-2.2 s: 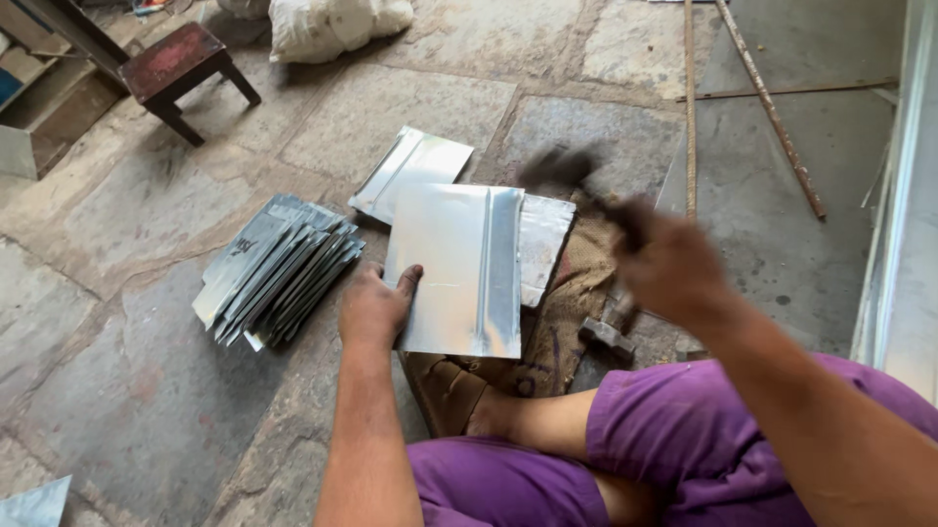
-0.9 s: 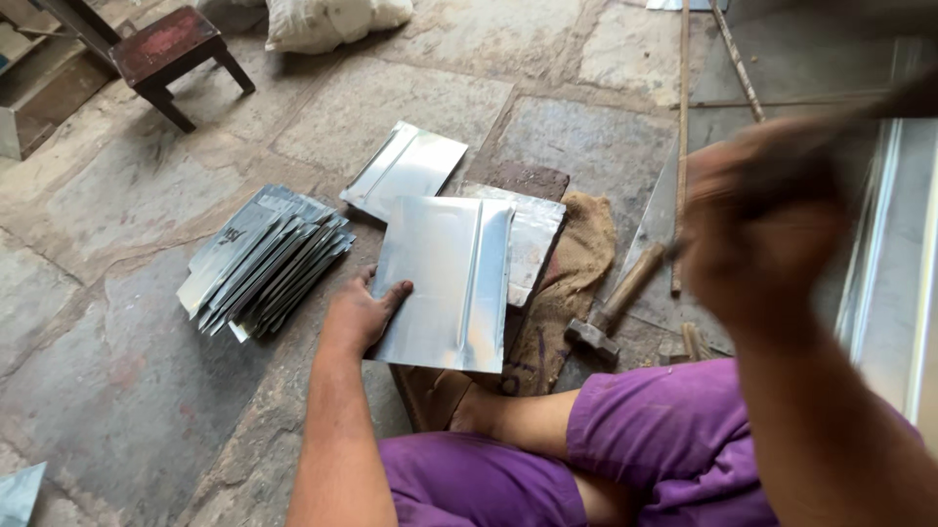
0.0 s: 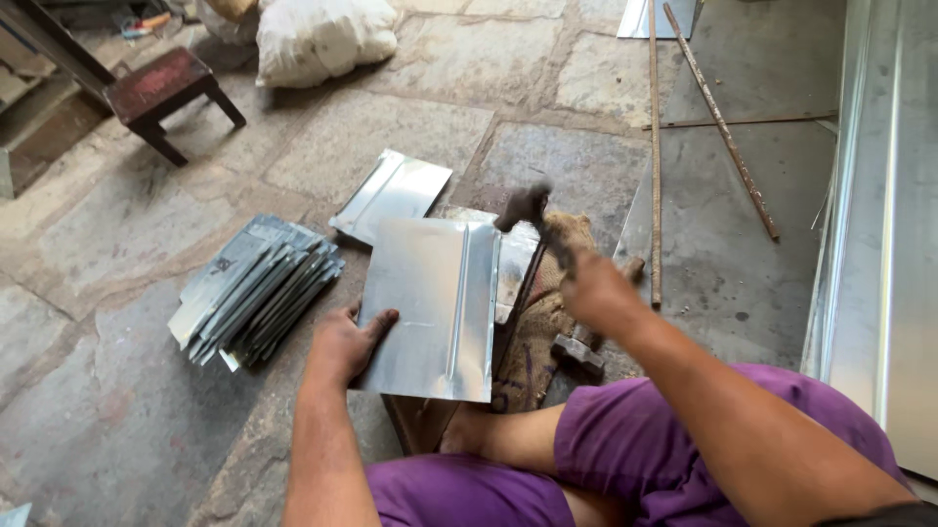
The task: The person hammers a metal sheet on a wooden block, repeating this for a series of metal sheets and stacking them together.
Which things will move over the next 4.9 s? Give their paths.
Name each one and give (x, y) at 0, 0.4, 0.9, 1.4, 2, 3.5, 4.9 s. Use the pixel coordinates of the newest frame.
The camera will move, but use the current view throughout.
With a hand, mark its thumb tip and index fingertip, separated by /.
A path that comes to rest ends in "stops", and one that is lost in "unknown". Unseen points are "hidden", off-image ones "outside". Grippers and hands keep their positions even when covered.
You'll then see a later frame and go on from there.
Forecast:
shiny ribbed metal sheet: (429, 307) (437, 308) (435, 286) (415, 263) (415, 265) (415, 263) (429, 267)
ball-peen hammer with dark handle: (554, 243) (700, 163) (626, 164) (784, 270) (560, 201) (528, 268) (675, 181)
left hand: (398, 314)/(365, 301) (405, 312)/(366, 307) (395, 298)/(367, 298) (387, 282)/(379, 286) (393, 280)/(374, 295) (399, 282)/(356, 277) (407, 284)/(367, 276)
right hand: (573, 269)/(572, 263) (617, 189)/(617, 200) (613, 203)/(613, 202) (783, 221)/(747, 222) (568, 238)/(566, 198) (542, 290)/(545, 273) (640, 229)/(629, 242)

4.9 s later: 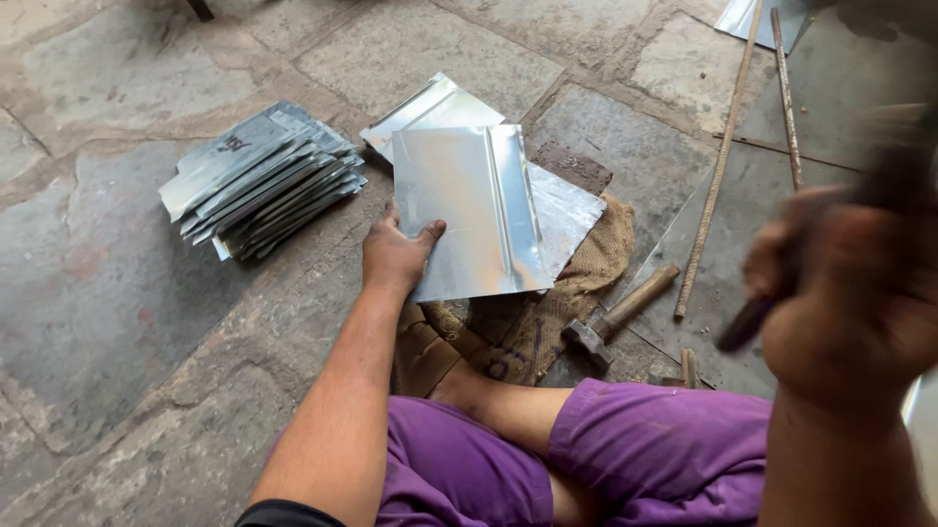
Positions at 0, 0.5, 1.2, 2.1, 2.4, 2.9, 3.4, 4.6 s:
shiny ribbed metal sheet: (469, 212) (468, 219) (473, 223) (471, 230) (475, 230) (472, 233) (473, 237) (473, 245)
ball-peen hammer with dark handle: (865, 198) (742, 166) (907, 229) (611, 217) (913, 198) (882, 194) (840, 168) (750, 206)
left hand: (442, 224)/(399, 203) (441, 230)/(398, 211) (445, 233)/(401, 211) (445, 239)/(408, 215) (448, 240)/(397, 215) (443, 242)/(402, 216) (447, 244)/(402, 215) (443, 253)/(396, 224)
right hand: (795, 242)/(759, 253) (717, 225)/(702, 249) (825, 254)/(777, 260) (619, 257)/(617, 240) (729, 223)/(719, 188) (799, 243)/(763, 236) (770, 212)/(733, 220) (697, 242)/(673, 245)

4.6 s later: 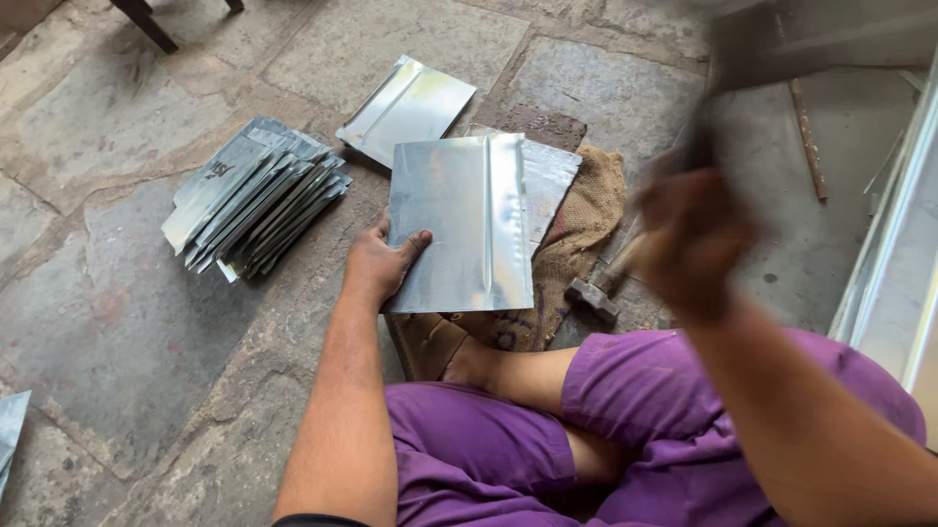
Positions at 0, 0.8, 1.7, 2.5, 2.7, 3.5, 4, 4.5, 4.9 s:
shiny ribbed metal sheet: (459, 224) (457, 233) (452, 235) (450, 246) stops
ball-peen hammer with dark handle: (701, 135) (577, 145) (576, 188) (687, 74) (654, 134) (587, 121) (589, 116) (590, 114) (568, 162)
left hand: (430, 237)/(381, 217) (426, 244)/(396, 225) (424, 244)/(387, 220) (421, 253)/(386, 222) (423, 252)/(388, 222) (419, 253)/(390, 222) (422, 251)/(389, 221) stops
right hand: (654, 182)/(634, 189) (596, 191)/(595, 170) (590, 186)/(587, 153) (674, 121)/(651, 143) (637, 186)/(629, 138) (611, 167)/(611, 127) (608, 154)/(608, 125) (603, 150)/(607, 118) (578, 184)/(586, 162)

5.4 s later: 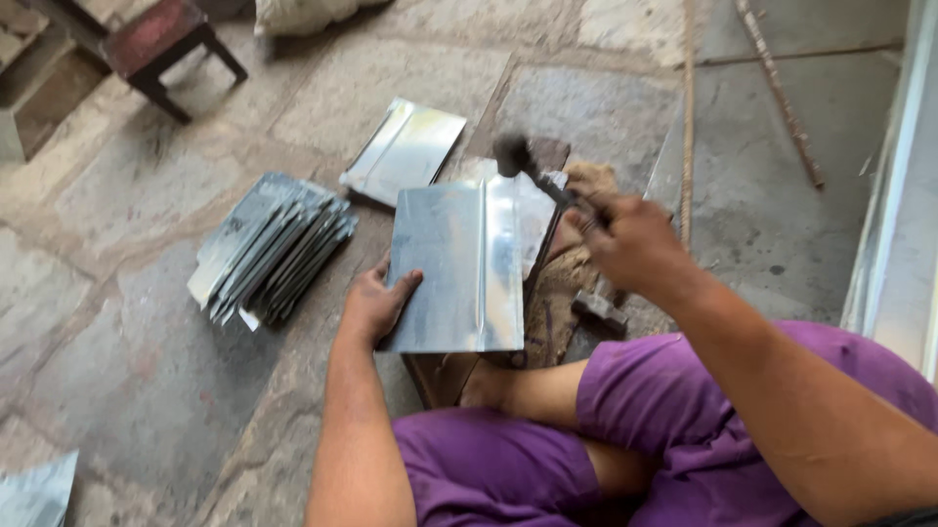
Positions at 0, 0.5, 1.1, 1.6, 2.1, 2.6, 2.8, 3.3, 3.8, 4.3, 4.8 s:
shiny ribbed metal sheet: (456, 268) (451, 255) (433, 238) (430, 239) (475, 231) (459, 224) (460, 223) (462, 217) (458, 217) stops
ball-peen hammer with dark handle: (551, 190) (543, 191) (543, 223) (596, 183) (637, 167) (614, 164) (646, 130) (760, 184) (662, 130) (614, 175) (590, 198)
left hand: (423, 272)/(393, 249) (414, 265)/(401, 260) (405, 247)/(382, 252) (382, 238)/(378, 246) (388, 254)/(393, 233) (401, 240)/(393, 258) (427, 240)/(400, 254) (428, 234)/(409, 239) (423, 234)/(408, 238) (419, 234)/(408, 234) (418, 233)/(396, 236)
right hand: (573, 222)/(571, 205) (560, 228)/(558, 214) (562, 250)/(561, 233) (591, 201)/(597, 207) (630, 172)/(635, 183) (603, 185)/(603, 192) (615, 176)/(617, 169) (709, 175)/(712, 147) (631, 178)/(630, 149) (598, 214)/(598, 174) (584, 235)/(576, 205)

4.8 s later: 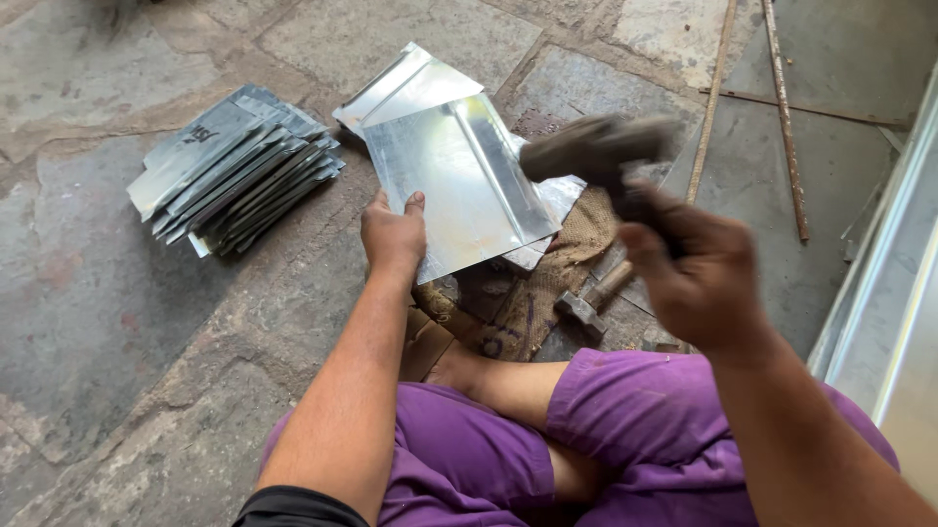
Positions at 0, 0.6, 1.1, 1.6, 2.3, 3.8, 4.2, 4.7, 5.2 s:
shiny ribbed metal sheet: (459, 184) (458, 186) (458, 187) (470, 193) (477, 200) (480, 203) (479, 207) (478, 214) (475, 223)
ball-peen hammer with dark handle: (633, 202) (566, 227) (561, 247) (635, 210) (583, 213) (613, 207) (874, 161) (836, 130) (783, 113)
left hand: (418, 194)/(392, 191) (416, 196)/(393, 191) (418, 196)/(402, 190) (426, 201)/(412, 196) (429, 202)/(415, 193) (428, 207)/(419, 199) (427, 208)/(415, 199) (426, 213)/(420, 200) (425, 218)/(418, 200)
right hand: (617, 240)/(614, 206) (573, 241)/(572, 224) (575, 250)/(573, 234) (616, 233)/(605, 216) (601, 240)/(599, 234) (620, 229)/(607, 227) (768, 192)/(713, 203) (715, 192)/(698, 203) (693, 185)/(678, 185)

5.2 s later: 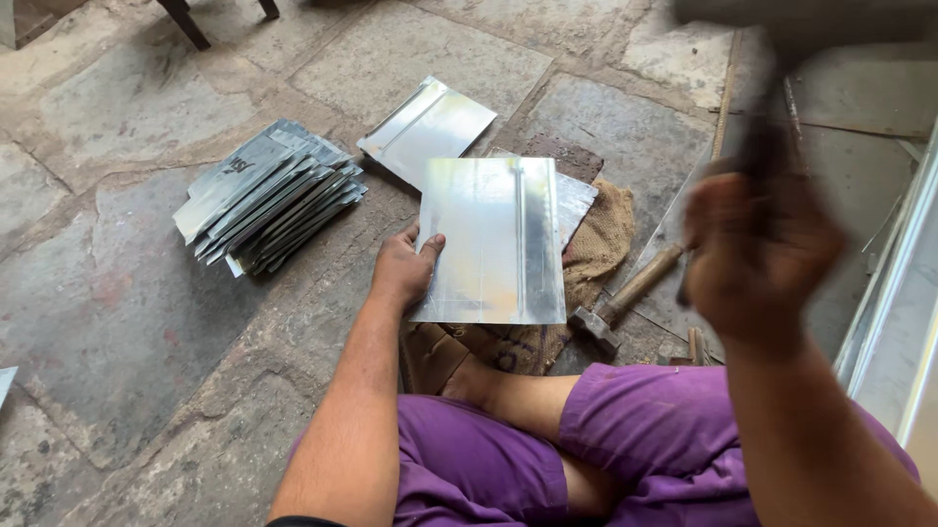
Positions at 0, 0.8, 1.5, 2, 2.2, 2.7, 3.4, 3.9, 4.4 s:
shiny ribbed metal sheet: (488, 242) (485, 245) (484, 252) (483, 255) (482, 254) (482, 256) (479, 256) (477, 258) (481, 217)
ball-peen hammer with dark handle: (762, 132) (577, 214) (593, 186) (576, 204) (716, 115) (625, 136) (611, 165) (580, 177) (765, 136)
left hand: (441, 237)/(434, 221) (438, 240)/(430, 225) (437, 244)/(429, 229) (436, 245)/(424, 229) (436, 246)/(429, 232) (436, 247)/(432, 232) (433, 248)/(428, 235) (431, 247)/(425, 235) (421, 208)/(423, 227)
right hand: (683, 200)/(672, 200) (603, 236)/(603, 198) (602, 225)/(616, 189) (588, 232)/(602, 185) (669, 188)/(689, 137) (625, 198)/(660, 139) (598, 201)/(609, 150) (583, 208)/(590, 164) (749, 165)/(730, 157)

